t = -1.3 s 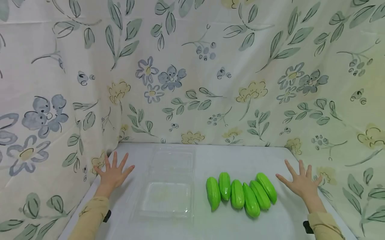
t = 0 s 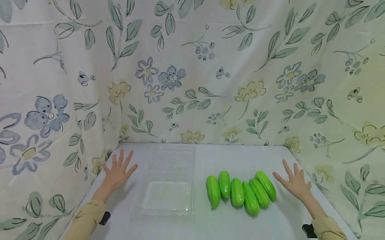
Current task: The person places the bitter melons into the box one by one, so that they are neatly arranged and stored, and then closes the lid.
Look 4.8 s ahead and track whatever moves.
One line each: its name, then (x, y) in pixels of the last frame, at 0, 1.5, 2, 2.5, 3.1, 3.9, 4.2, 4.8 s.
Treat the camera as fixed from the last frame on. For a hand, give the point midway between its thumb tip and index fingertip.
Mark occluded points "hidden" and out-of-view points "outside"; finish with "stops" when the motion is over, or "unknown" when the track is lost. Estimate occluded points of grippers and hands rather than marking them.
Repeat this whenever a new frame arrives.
left hand: (132, 159) (147, 166) (151, 170) (151, 170) (155, 170) stops
right hand: (281, 168) (270, 176) (267, 177) (265, 180) (265, 181) (265, 181) (266, 181) (272, 179)

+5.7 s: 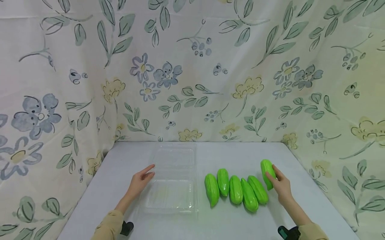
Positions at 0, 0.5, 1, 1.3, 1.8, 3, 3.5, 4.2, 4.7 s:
green bitter melon: (268, 174) (262, 173) (255, 173) (249, 173) (239, 173) (212, 177) (199, 177) (182, 182) (172, 185)
right hand: (272, 169) (266, 169) (258, 168) unknown

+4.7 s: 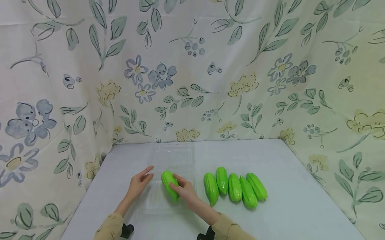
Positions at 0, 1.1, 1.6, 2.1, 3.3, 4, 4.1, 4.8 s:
green bitter melon: (170, 185) (162, 190) (157, 191) (154, 193) stops
right hand: (170, 181) (160, 184) (154, 185) (153, 190) (153, 193) (154, 191) (155, 192) (158, 191)

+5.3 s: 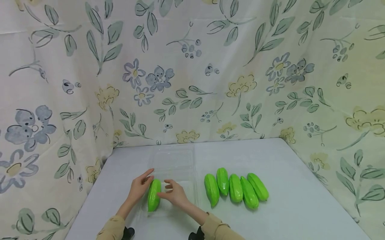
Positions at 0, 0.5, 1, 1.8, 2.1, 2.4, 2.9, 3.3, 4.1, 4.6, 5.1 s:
right hand: (160, 189) (163, 190) (171, 185) (196, 180) (205, 179) (216, 178) (235, 169) (247, 165) (258, 173) (254, 180) (254, 182)

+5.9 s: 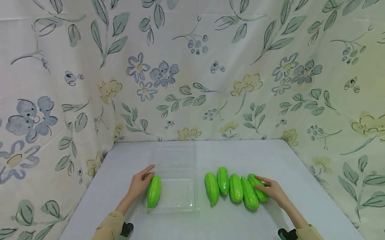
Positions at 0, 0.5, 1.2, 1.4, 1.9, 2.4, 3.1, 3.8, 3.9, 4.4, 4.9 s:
green bitter melon: (258, 188) (258, 189) (259, 190) (260, 187) (261, 182) (259, 180) (250, 178) (240, 179) (238, 179) (229, 180) (220, 181)
right hand: (256, 182) (256, 182) (260, 182) (262, 180) (265, 175) (263, 173) (255, 171) (243, 172) (241, 171) (233, 172) (223, 172)

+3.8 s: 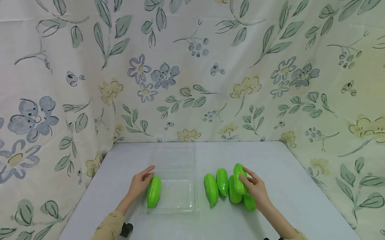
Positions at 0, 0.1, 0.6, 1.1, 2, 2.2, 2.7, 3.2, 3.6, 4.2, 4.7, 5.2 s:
green bitter melon: (240, 179) (238, 179) (230, 179) (221, 179) (208, 181) (205, 181) (198, 182) (190, 183) (185, 181) (177, 182) (174, 183) (170, 187)
right hand: (242, 172) (240, 172) (232, 173) (223, 173) (209, 174) (206, 174) (199, 175) (190, 176) (185, 174) (178, 175) (174, 177) (170, 181)

